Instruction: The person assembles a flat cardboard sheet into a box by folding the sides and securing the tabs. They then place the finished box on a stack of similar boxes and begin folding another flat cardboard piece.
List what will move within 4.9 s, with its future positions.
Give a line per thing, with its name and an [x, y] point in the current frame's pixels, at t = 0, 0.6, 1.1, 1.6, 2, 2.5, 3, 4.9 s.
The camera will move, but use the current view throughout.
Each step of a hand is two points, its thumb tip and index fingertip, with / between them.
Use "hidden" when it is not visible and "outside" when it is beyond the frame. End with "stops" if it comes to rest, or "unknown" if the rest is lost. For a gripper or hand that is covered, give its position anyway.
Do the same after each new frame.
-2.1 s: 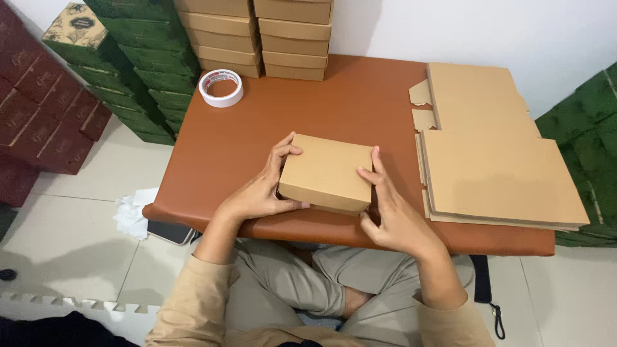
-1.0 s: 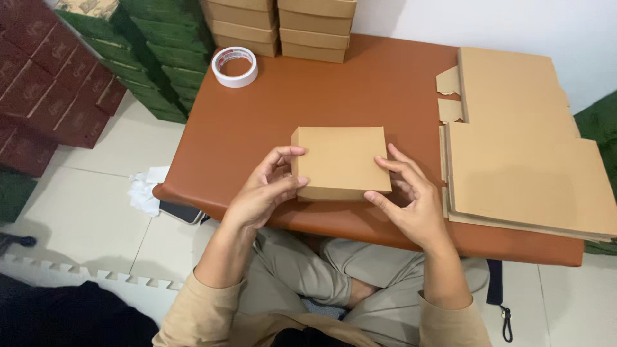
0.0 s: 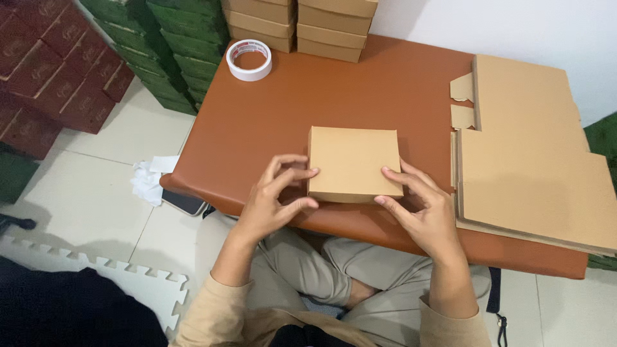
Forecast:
assembled brown cardboard box: [354, 164] [357, 164] [356, 166] [384, 173] [432, 59] [404, 37] stops
die-cut cardboard sheet with small hole: [529, 152] [529, 152] [529, 152] [529, 152] [529, 152] [529, 152] [529, 152] outside
left hand: [319, 207]/[317, 173] [333, 195]/[319, 140] [332, 206]/[324, 167] [341, 221]/[334, 175] [310, 176]/[305, 141] [312, 172]/[307, 144] [311, 173]/[307, 146] [309, 179]/[307, 157]
right hand: [375, 201]/[381, 175] [375, 199]/[384, 175] [364, 217]/[381, 183] [393, 215]/[420, 193] [437, 103]/[461, 67] [412, 74]/[427, 51] [408, 80]/[450, 25] outside

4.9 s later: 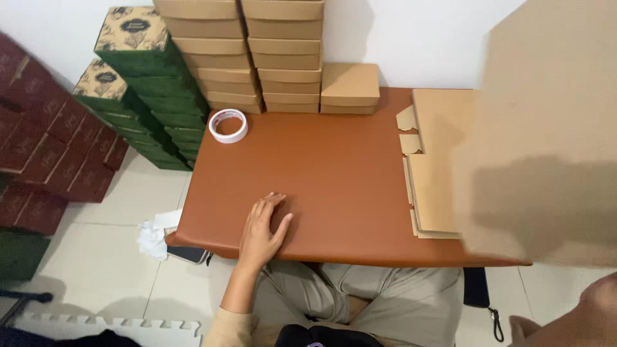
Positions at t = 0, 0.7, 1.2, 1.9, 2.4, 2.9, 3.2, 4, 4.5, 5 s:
die-cut cardboard sheet with small hole: [545, 145] [305, 198] [283, 196] [316, 227] [309, 222] [269, 214] [311, 208] [332, 184] stops
left hand: [291, 216]/[287, 198] [234, 220]/[232, 218] [229, 230]/[230, 230] [245, 292]/[213, 291] [253, 309]/[250, 270] [225, 240]/[219, 224] [262, 190]/[261, 181] [301, 234]/[299, 234] [291, 222]/[290, 216] [286, 218]/[291, 215]
right hand: [601, 222]/[605, 219] [391, 186]/[418, 151] [339, 261]/[344, 211] [360, 222]/[345, 222] [327, 247]/[317, 235] [365, 301]/[358, 250] [406, 233]/[381, 225] [358, 241]/[357, 235] [356, 250]/[343, 234] [279, 257]/[277, 234]

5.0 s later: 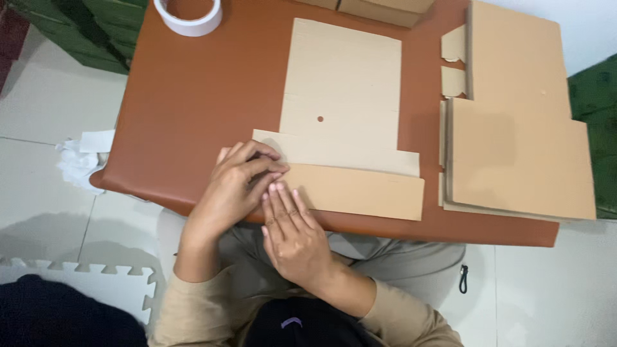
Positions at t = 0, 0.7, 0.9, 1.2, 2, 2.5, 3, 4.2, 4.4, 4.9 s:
die-cut cardboard sheet with small hole: [340, 127] [334, 146] [326, 177] [331, 157] [315, 149] [321, 145] [321, 155] [361, 179] [340, 196] [311, 165]
left hand: [277, 175]/[285, 171] [279, 238]/[295, 189] [235, 253]/[268, 237] [258, 178]/[245, 181] [252, 153]/[256, 128] [249, 149]/[259, 128] [276, 176]/[266, 141] [334, 284]/[314, 222] [281, 220]/[287, 201] [228, 119]/[214, 77]
right hand: [265, 228]/[264, 197] [366, 239]/[358, 201] [386, 247]/[365, 233] [401, 191]/[399, 182] [332, 230]/[337, 188] [254, 226]/[256, 186] [378, 210]/[372, 194] [413, 206]/[423, 223] [368, 247]/[376, 257] [365, 244]/[351, 230]

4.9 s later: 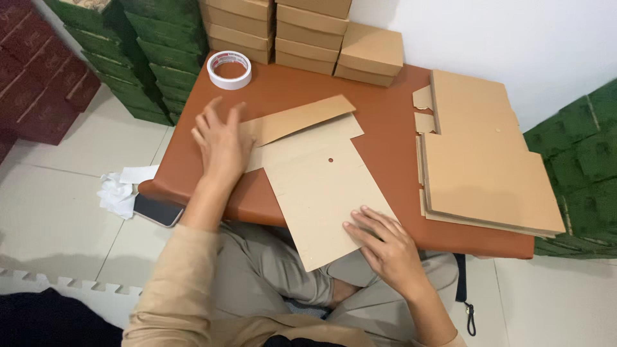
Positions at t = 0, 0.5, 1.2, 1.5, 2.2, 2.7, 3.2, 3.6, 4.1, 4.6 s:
die-cut cardboard sheet with small hole: [313, 173] [320, 161] [317, 152] [314, 151] [323, 162] [322, 150] stops
left hand: [252, 141]/[245, 110] [291, 228]/[304, 221] [282, 212]/[284, 207] [275, 211]/[279, 207] [285, 213]/[288, 209] [287, 157]/[275, 159] [281, 166]/[283, 153] [265, 161]/[283, 149] [270, 159]/[282, 150] [263, 163]/[275, 155]
right hand: [359, 241]/[346, 225] [334, 233]/[323, 227] [342, 232]/[334, 214] [312, 241]/[310, 215] [345, 220]/[342, 215] [344, 135]/[346, 142] [327, 192]/[331, 158] [265, 212]/[281, 166] [340, 218]/[347, 179] [271, 177]/[276, 135]

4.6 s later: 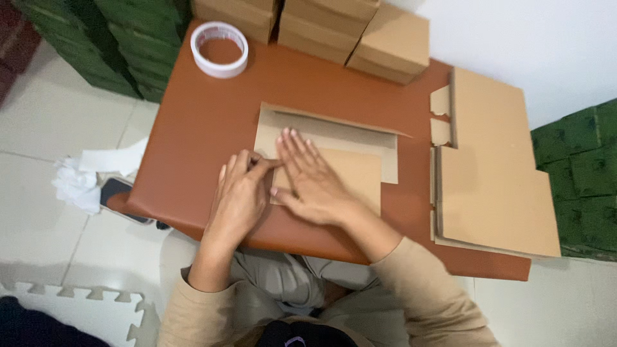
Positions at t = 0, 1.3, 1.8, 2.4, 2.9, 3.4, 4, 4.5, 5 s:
die-cut cardboard sheet with small hole: [331, 162] [339, 212] [341, 186] [291, 176] [307, 164] [308, 158] [305, 150] stops
left hand: [263, 177]/[276, 167] [288, 224]/[307, 212] [291, 195]/[280, 189] [273, 216]/[255, 199] [251, 174]/[178, 151] [352, 274]/[360, 227] [360, 211]/[355, 211] [360, 201]/[367, 190] [358, 196]/[365, 190]
right hand: [273, 197]/[279, 144] [388, 291]/[390, 293] [401, 230]/[412, 242] [352, 231]/[347, 212] [392, 239]/[381, 224] [372, 264]/[374, 227] [390, 206]/[397, 215] [399, 240]/[383, 217] [404, 240]/[389, 217]

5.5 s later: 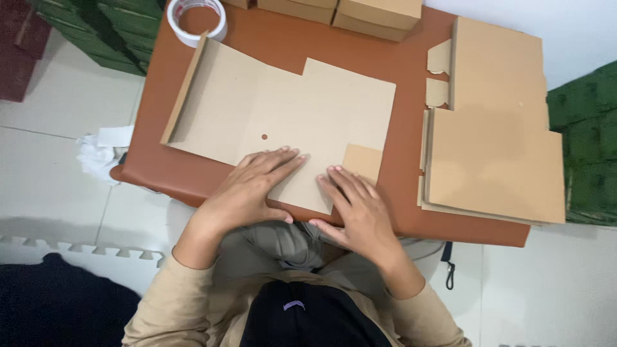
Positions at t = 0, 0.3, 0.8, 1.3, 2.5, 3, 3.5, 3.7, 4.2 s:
die-cut cardboard sheet with small hole: [282, 120] [285, 120] [285, 113] [285, 112] [290, 121] [396, 184] [376, 150] [351, 152] [348, 146]
left hand: [291, 225]/[303, 160] [288, 206]/[296, 165] [292, 149]/[283, 150] [287, 145]/[284, 143] [288, 173]/[290, 138] [312, 146]/[315, 160] [257, 142]/[274, 127] [280, 236]/[292, 204] [261, 192]/[266, 191]
right hand: [312, 222]/[319, 180] [321, 213]/[322, 183] [329, 162]/[340, 151] [323, 194]/[322, 167] [389, 103]/[397, 74] [448, 282]/[479, 266] [334, 248]/[348, 207] [286, 252]/[300, 202] [286, 203]/[283, 189]

